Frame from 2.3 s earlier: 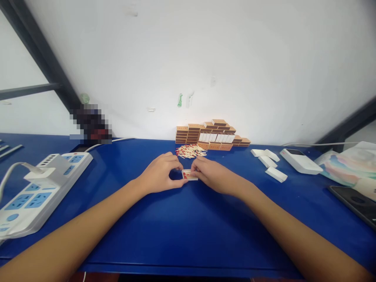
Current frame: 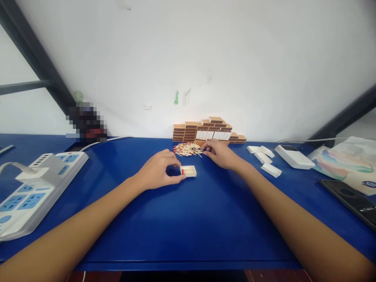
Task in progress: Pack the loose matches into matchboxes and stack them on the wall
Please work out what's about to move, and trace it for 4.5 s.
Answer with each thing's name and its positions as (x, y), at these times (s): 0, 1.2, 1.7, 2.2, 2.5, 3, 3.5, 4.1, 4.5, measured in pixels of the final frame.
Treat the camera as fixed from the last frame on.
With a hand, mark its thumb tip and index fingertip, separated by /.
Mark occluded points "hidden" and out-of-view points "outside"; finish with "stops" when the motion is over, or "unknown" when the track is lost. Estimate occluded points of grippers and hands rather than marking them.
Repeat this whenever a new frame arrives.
red-tipped wooden match: hidden (198, 155) (200, 157) (203, 158) (198, 159) (188, 170) hidden hidden hidden
right hand: (205, 152)/(203, 151) (199, 155)/(201, 156) (204, 158)/(206, 160) (206, 158)/(209, 161) (202, 158)/(203, 162) (193, 164)/(193, 167) (195, 163)/(196, 166) (190, 174)/(192, 178) (188, 175)/(191, 177)

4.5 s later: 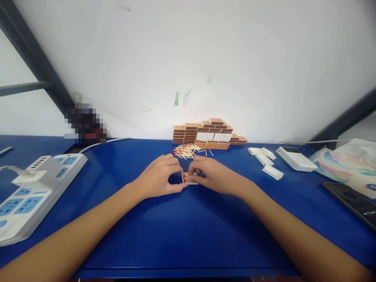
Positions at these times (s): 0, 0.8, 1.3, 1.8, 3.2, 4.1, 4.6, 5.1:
white matchbox tray: (190, 179) (190, 175) (186, 168) (188, 173) (189, 168) (189, 170) (186, 164) (190, 166)
red-tipped wooden match: (211, 153) (209, 152) (211, 156) (188, 170) hidden hidden hidden hidden
left hand: (186, 184)/(182, 177) (187, 179)/(183, 174) (183, 172)/(178, 168) (185, 177)/(181, 172) (188, 174)/(183, 167) (187, 176)/(183, 170) (185, 169)/(180, 163) (186, 172)/(183, 163)
right hand: (189, 177)/(192, 179) (208, 151)/(215, 157) (214, 154)/(216, 160) (191, 167)/(191, 169) (204, 159)/(209, 165) (192, 171)/(198, 174) (196, 157)/(197, 158) (202, 150)/(204, 155)

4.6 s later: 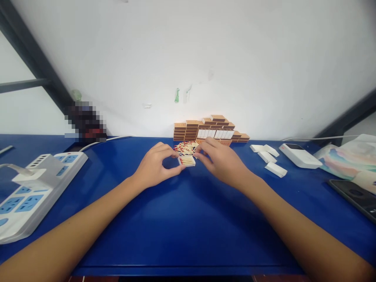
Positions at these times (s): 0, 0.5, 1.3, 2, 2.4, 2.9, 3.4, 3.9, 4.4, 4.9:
white matchbox tray: (187, 161) (190, 163) (183, 160) (185, 163) (184, 163) (188, 166) (189, 162) (181, 152) (185, 155) (182, 149)
brown matchbox sleeve: (237, 133) (237, 133) (237, 133) (237, 133) (237, 133) (237, 133) (237, 133) (237, 133) (237, 131) (196, 146)
left hand: (185, 167)/(181, 161) (187, 169)/(184, 161) (180, 164)/(176, 159) (183, 168)/(179, 162) (182, 167)/(178, 162) (186, 172)/(184, 164) (184, 167)/(182, 158) (176, 156)/(175, 150) (179, 160)/(177, 154) (179, 156)/(176, 146)
right hand: (197, 154)/(198, 156) (203, 148)/(205, 152) (197, 157)/(201, 160) (203, 154)/(205, 157) (204, 156)/(206, 160) (190, 166)/(191, 167) (198, 159)/(198, 162) (238, 130)/(238, 135) (239, 130)/(242, 135) (200, 141)/(207, 151)

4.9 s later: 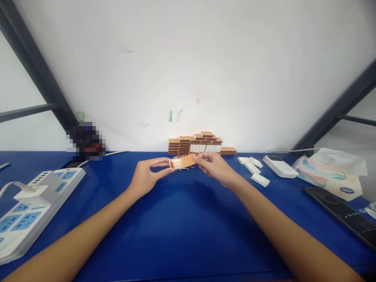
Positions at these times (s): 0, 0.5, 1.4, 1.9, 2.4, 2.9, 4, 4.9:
brown matchbox sleeve: (189, 161) (188, 164) (172, 139) (176, 138) stops
white matchbox tray: (252, 168) (252, 168) (252, 168) (254, 167) (219, 162) (183, 187) stops
left hand: (174, 170)/(172, 160) (177, 174)/(175, 163) (172, 143)/(166, 141) (175, 149)/(167, 148) (168, 177)/(167, 173) (179, 195)/(178, 180) (182, 194)/(181, 185) (181, 194)/(180, 185)
right hand: (192, 156)/(199, 165) (190, 159)/(196, 171) (211, 146)/(215, 154) (246, 160)/(256, 159) (219, 169)/(221, 164) (188, 168)/(193, 170) (187, 185)/(189, 188) (182, 165)/(185, 167)

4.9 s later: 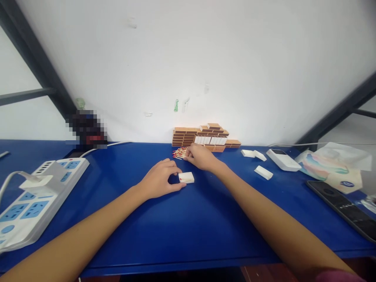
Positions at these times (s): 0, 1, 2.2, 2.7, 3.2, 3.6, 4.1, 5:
white matchbox tray: (186, 178) (186, 178) (186, 178) (184, 174) (184, 174) (183, 175) (181, 168) (183, 174)
left hand: (186, 185)/(184, 177) (185, 184)/(183, 176) (185, 184)/(183, 177) (183, 181)/(180, 174) (183, 180)/(179, 175) (182, 181)/(179, 175) (179, 173)/(175, 166) (182, 180)/(181, 173)
right hand: (186, 157)/(189, 159) (191, 175)/(192, 178) (187, 160)/(186, 160) (191, 159)/(191, 160) (186, 174)/(186, 174) (188, 173)/(190, 178) (198, 155)/(201, 160) (191, 163)/(192, 166)

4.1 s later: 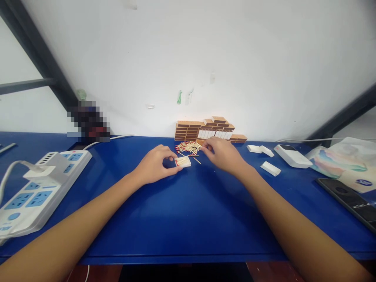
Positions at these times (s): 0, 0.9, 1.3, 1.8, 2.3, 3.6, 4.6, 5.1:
white matchbox tray: (183, 162) (184, 168) (187, 169) (184, 168) (186, 169) (185, 166) stops
left hand: (180, 167)/(177, 160) (184, 174)/(182, 167) (184, 174)/(182, 166) (184, 174)/(182, 167) (184, 175)/(183, 168) (184, 171)/(181, 163) stops
right hand: (201, 150)/(204, 154) (193, 157)/(194, 160) (196, 156)/(198, 158) (192, 158)/(193, 161) (197, 151)/(198, 153) (191, 163)/(190, 165) (200, 155)/(202, 157) (202, 156)/(204, 158)

